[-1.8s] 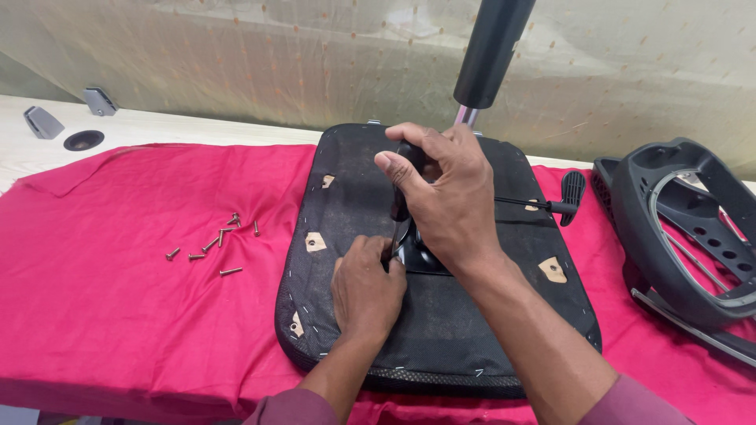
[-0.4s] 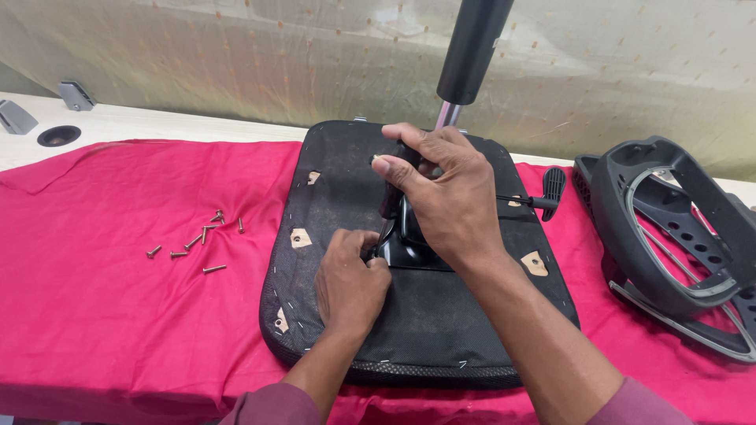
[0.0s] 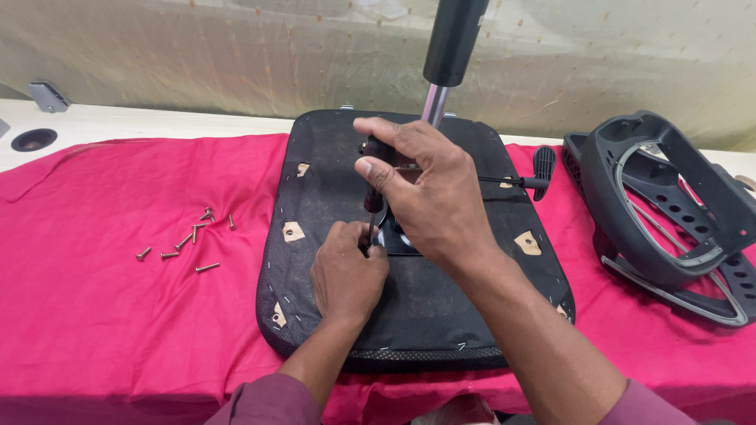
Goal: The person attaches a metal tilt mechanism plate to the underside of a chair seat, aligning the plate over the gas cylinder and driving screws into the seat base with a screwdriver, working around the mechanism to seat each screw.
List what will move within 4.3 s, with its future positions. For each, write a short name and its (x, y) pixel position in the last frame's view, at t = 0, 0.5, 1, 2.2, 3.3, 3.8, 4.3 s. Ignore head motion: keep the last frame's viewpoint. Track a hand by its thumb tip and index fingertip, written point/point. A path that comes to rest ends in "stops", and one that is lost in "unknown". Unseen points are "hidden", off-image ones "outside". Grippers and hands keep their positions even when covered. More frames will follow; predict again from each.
black-handled screwdriver: (374, 192) (385, 179) (369, 168) (386, 174) (387, 174) (382, 178) (377, 172)
right hand: (362, 168)/(362, 127) (357, 146)/(362, 103) (347, 181)/(337, 137) (347, 138)/(334, 112) (388, 141)/(371, 112) (366, 138)/(348, 101) (344, 150)/(338, 129)

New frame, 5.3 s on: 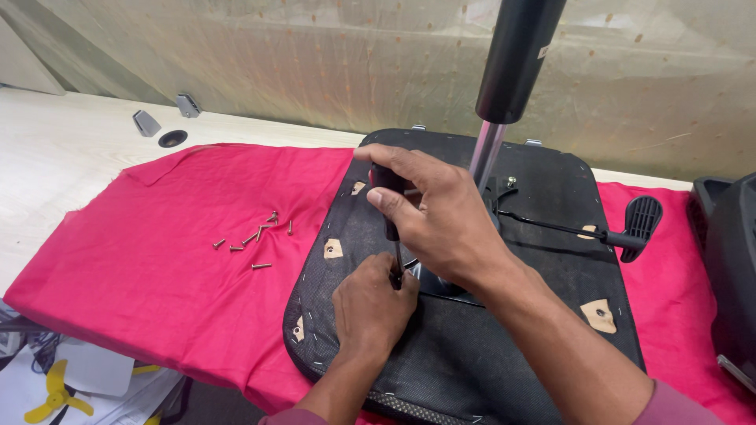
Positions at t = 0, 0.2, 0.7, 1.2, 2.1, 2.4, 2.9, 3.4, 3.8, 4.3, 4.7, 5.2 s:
black-handled screwdriver: (390, 215) (391, 213) (394, 221) (400, 220) (428, 134) (419, 152) (424, 150) (430, 148) (434, 146) (429, 113) (432, 111) (438, 115)
left hand: (409, 274)/(396, 277) (409, 273)/(395, 278) (408, 274)/(397, 277) (408, 275)/(398, 277) (398, 261)/(388, 253) (394, 231)/(385, 226) (504, 114)/(486, 91) (567, 80)/(544, 43) (554, 78)/(548, 21) (417, 53)/(424, 79) (429, 194)/(428, 167) (433, 198)/(429, 169)
right hand: (369, 193)/(356, 151) (359, 199)/(362, 166) (368, 209)/(364, 167) (380, 209)/(371, 166) (416, 126)/(428, 47) (403, 147)/(413, 90) (415, 155)/(421, 132) (435, 162)/(445, 163) (420, 144)/(446, 107) (419, 112)/(450, 60) (425, 109)/(450, 52) (430, 97)/(447, 60)

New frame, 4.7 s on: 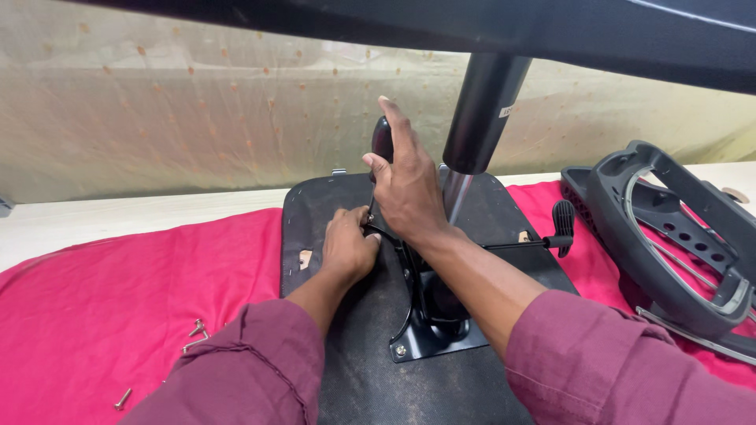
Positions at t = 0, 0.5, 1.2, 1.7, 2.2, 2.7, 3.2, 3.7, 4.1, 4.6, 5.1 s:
right hand: (369, 159)/(386, 99) (365, 143)/(374, 105) (377, 134)/(383, 99) (384, 137)/(384, 94) (375, 131)/(376, 90) (383, 128)/(386, 86) (384, 128)/(387, 83) (382, 126)/(379, 87) (374, 131)/(376, 102) (375, 131)/(380, 106) (374, 136)/(381, 117)

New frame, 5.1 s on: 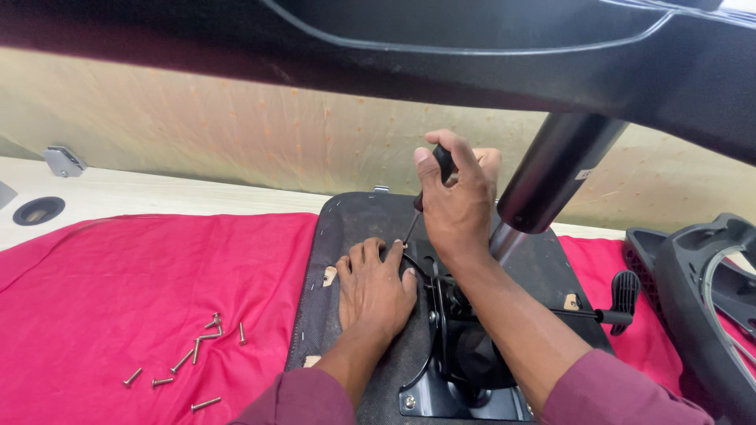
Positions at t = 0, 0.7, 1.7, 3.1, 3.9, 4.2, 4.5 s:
right hand: (420, 161)/(431, 141) (430, 167)/(435, 121) (434, 161)/(433, 116) (414, 156)/(430, 120) stops

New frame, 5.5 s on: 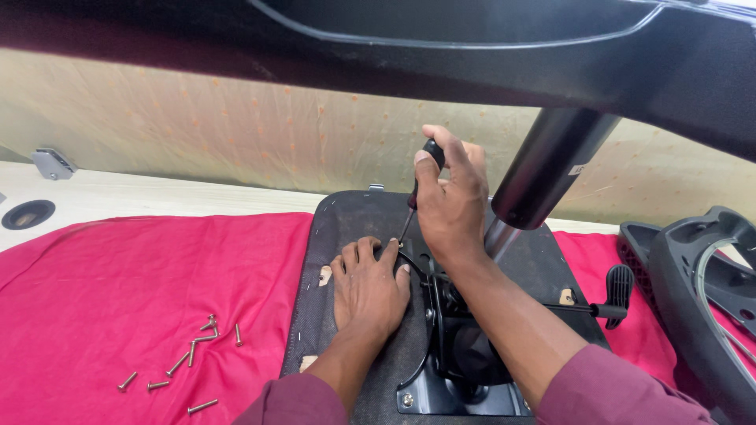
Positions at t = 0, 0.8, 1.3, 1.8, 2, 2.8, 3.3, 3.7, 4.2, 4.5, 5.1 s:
right hand: (419, 151)/(426, 124) (405, 163)/(420, 137) (405, 164)/(422, 142) (405, 159)/(420, 139) (418, 144)/(418, 125) (406, 161)/(419, 135) (399, 171)/(412, 135) (408, 164)/(419, 132) (428, 154)/(438, 118) (411, 167)/(427, 149) (411, 159)/(427, 133)

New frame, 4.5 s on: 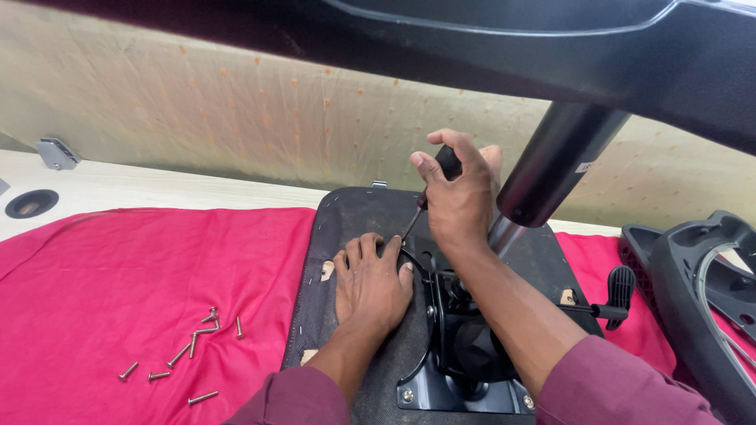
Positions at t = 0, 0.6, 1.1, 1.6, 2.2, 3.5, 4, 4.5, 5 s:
black-handled screwdriver: (428, 191) (426, 191) (419, 185) (418, 193) (420, 193) (436, 242) (609, 245) (557, 205) (569, 171)
left hand: (409, 269)/(396, 238) (410, 268)/(397, 238) (410, 268)/(397, 237) (408, 268)/(397, 237) (409, 269)/(396, 238) (412, 280)/(395, 249) (463, 222)/(484, 218) (489, 226)/(489, 246) (489, 226)/(489, 248)
right hand: (416, 164)/(433, 146) (417, 156)/(434, 130) (418, 157)/(429, 124) (422, 158)/(421, 137) (414, 156)/(425, 132) (420, 259)/(429, 221) (622, 239)/(655, 213) (555, 197)/(592, 172) (557, 174)/(575, 136)

